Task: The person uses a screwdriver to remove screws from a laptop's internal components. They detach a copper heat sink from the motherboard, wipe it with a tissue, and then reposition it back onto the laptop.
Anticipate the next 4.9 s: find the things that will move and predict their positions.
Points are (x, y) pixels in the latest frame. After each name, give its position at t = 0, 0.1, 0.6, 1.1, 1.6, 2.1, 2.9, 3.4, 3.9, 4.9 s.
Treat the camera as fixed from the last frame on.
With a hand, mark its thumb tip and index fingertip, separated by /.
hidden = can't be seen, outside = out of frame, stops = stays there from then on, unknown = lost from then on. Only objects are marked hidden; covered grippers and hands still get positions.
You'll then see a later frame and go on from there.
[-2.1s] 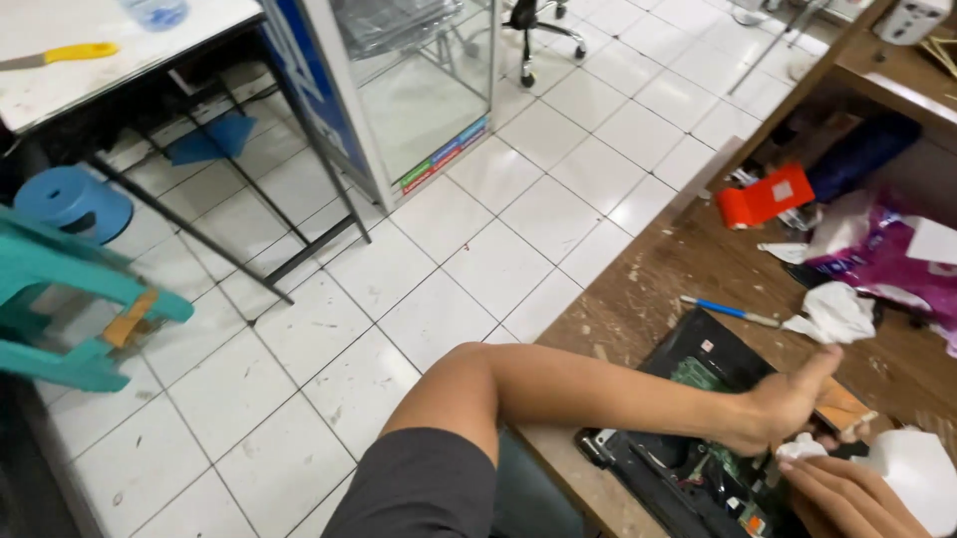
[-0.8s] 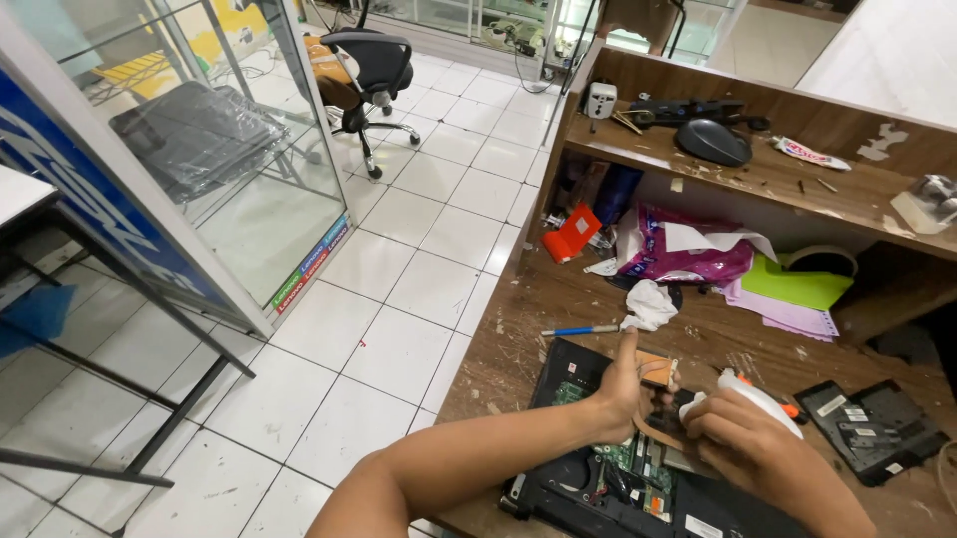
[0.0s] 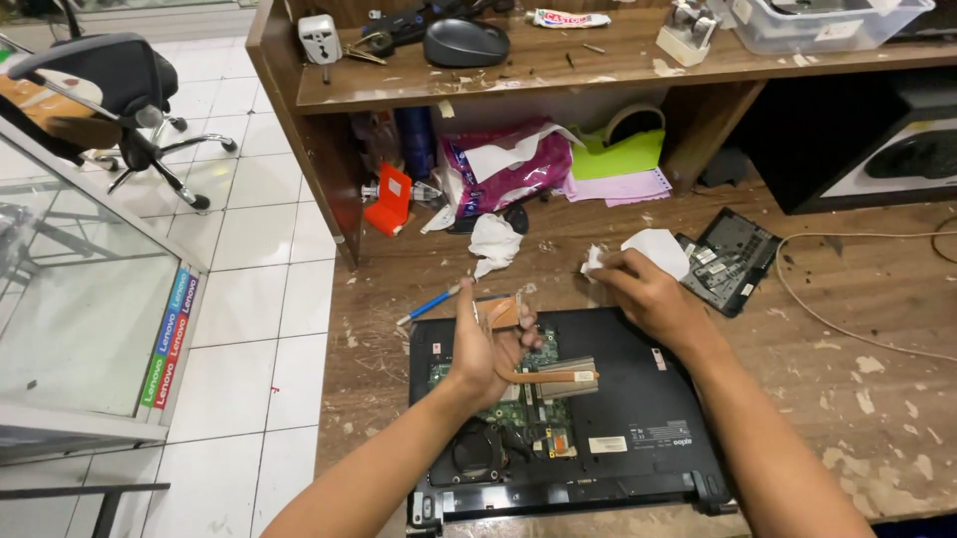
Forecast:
long white tissue: (649, 253) (650, 253) (645, 265) (607, 265) (573, 231) (543, 239) stops
right hand: (604, 274)/(592, 275) (605, 272)/(590, 269) (596, 278)/(588, 280) (597, 289)/(591, 292) (589, 284)/(583, 287) (584, 296)/(581, 279) (602, 293)/(605, 281) (602, 299)/(599, 280) (598, 293)/(594, 275) (596, 289)/(596, 273)

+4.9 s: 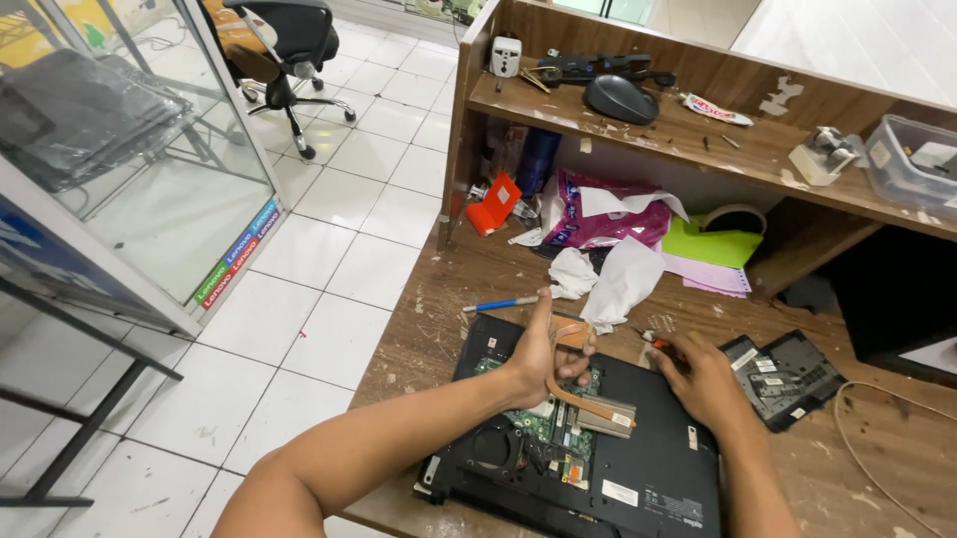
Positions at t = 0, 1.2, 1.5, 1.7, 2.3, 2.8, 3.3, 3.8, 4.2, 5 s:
copper heat sink: (573, 383) (571, 387) (570, 395) (568, 389) (567, 387) (572, 385) (564, 407) (561, 418) stops
long white tissue: (624, 281) (624, 281) (624, 281) (624, 281) (624, 281) (624, 281) (624, 281) (699, 218) (666, 274) (666, 274)
pink tissue pack: (606, 215) (606, 215) (586, 209) (588, 192) (600, 209) stops
black laptop cover panel: (782, 378) (782, 378) (782, 378) (782, 378) (782, 378) (791, 383) (825, 406) stops
left hand: (542, 288)/(594, 338) (551, 293)/(596, 353) (557, 303)/(599, 364) (563, 300)/(597, 366) (561, 298)/(594, 367) (557, 294)/(591, 372) (581, 307)/(591, 391) (591, 325)/(603, 406) (600, 322)/(607, 408) (593, 304)/(606, 366)
right hand: (652, 352)/(656, 338) (639, 333)/(635, 298) (611, 257)/(610, 228) (604, 213)/(608, 211) (595, 244)/(587, 225) (771, 405)/(769, 365) (640, 323)/(616, 280) (717, 235)/(716, 222) (584, 284)/(576, 240) (558, 258)/(526, 236)

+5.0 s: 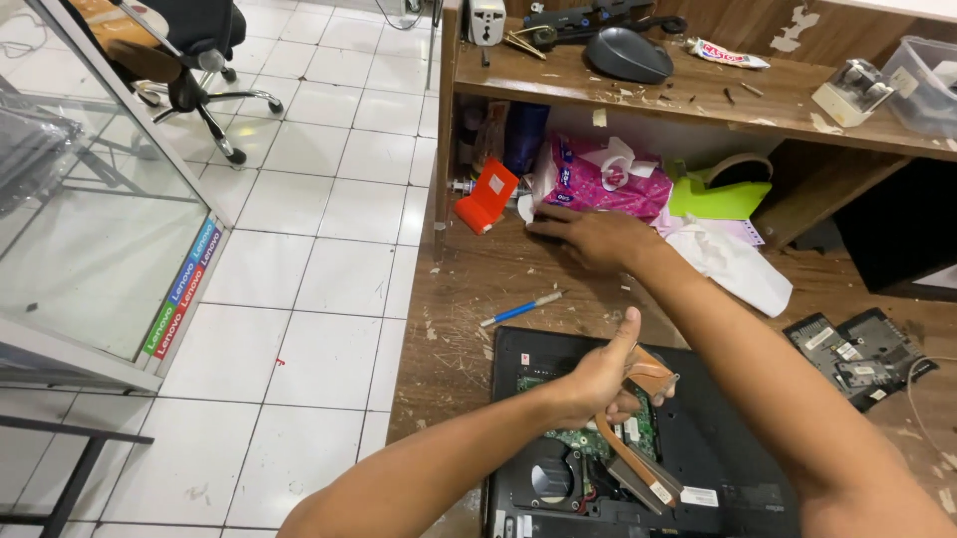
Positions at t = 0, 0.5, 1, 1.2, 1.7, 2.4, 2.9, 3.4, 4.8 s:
copper heat sink: (628, 430) (621, 434) (620, 433) (621, 432) (615, 431) (626, 412) (615, 378) (627, 372) (633, 344)
pink tissue pack: (604, 181) (590, 175) (644, 152) (583, 186) (597, 193) stops
left hand: (639, 302)/(648, 359) (645, 312)/(651, 369) (631, 309)/(667, 393) (625, 312)/(665, 400) (620, 318)/(656, 402) (595, 295)/(655, 360) (547, 288)/(597, 335) (549, 290)/(627, 321) (606, 318)/(594, 293)
right hand: (571, 248)/(530, 228) (626, 201)/(616, 192) (682, 162)/(695, 159) (633, 204)/(627, 184) (698, 230)/(695, 201) (701, 257)/(700, 237) (653, 445)/(639, 376) (679, 416)/(673, 374) (678, 393)/(676, 352)

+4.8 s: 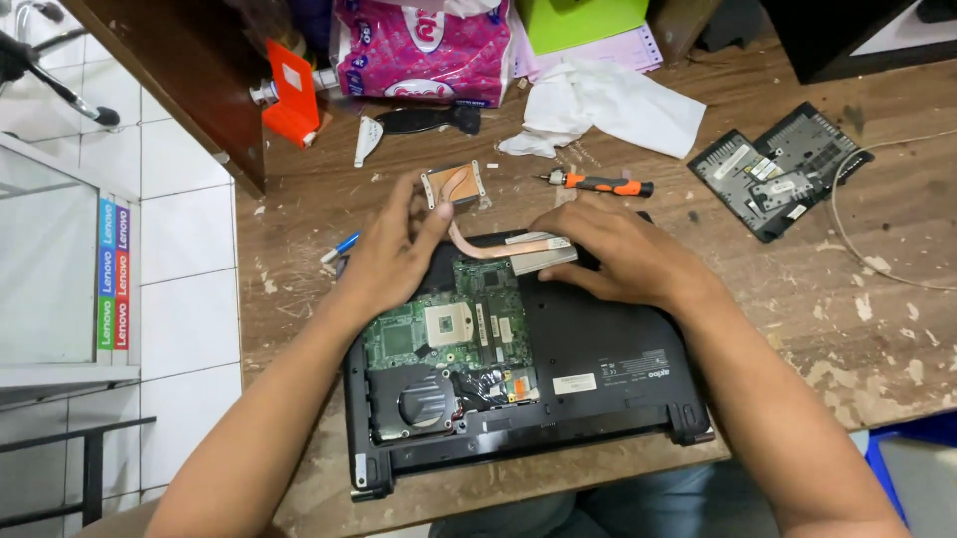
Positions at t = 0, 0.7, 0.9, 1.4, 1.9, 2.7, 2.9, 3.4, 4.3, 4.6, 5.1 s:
copper heat sink: (484, 233) (487, 251) (492, 251) (504, 252) (502, 254) (503, 259) (500, 258) (545, 231) (600, 327) stops
left hand: (444, 212)/(437, 182) (450, 214)/(456, 194) (447, 215)/(460, 195) (447, 218)/(460, 209) (444, 215)/(460, 210) (451, 213)/(460, 213) (450, 211)/(458, 207) (434, 207)/(416, 178) (436, 227)/(429, 208) (480, 290)/(491, 278) (471, 337)/(488, 327)
right hand: (542, 276)/(531, 230) (535, 297)/(532, 260) (537, 297)/(537, 263) (549, 299)/(553, 268) (553, 301)/(547, 269) (553, 303)/(542, 269) (552, 299)/(537, 268) (597, 263)/(588, 232) (653, 388)/(655, 338) (632, 335)/(653, 325) (599, 238)/(612, 232)

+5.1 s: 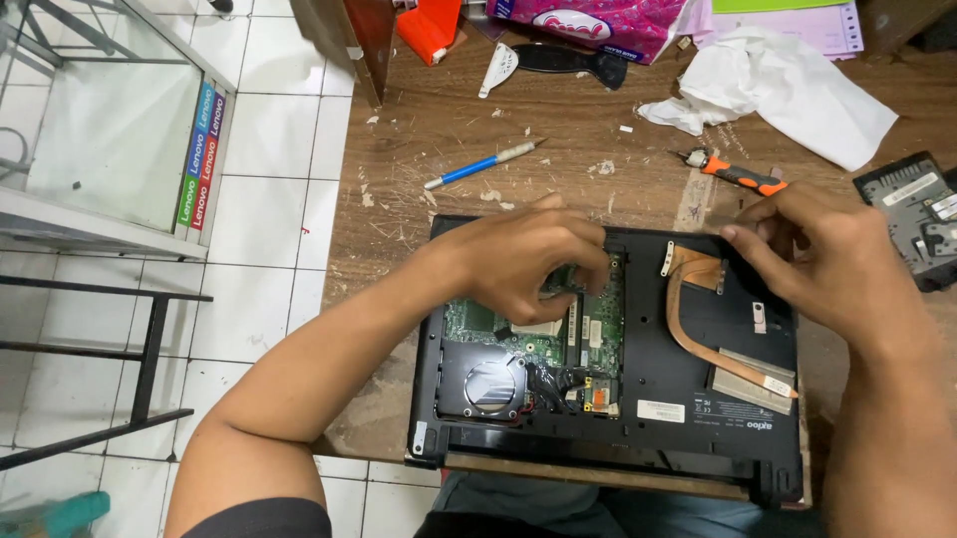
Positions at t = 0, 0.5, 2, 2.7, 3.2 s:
copper heat sink: (709, 338) (709, 338) (712, 336) (782, 428) (785, 427)
left hand: (566, 301)/(586, 296) (532, 321)/(594, 298) (617, 259)/(616, 255) (619, 480)/(718, 353) (653, 449)/(700, 380)
right hand: (730, 234)/(747, 231) (734, 234)/(759, 234) (712, 288)/(715, 240) (795, 391)/(868, 319) (799, 409)/(924, 352)

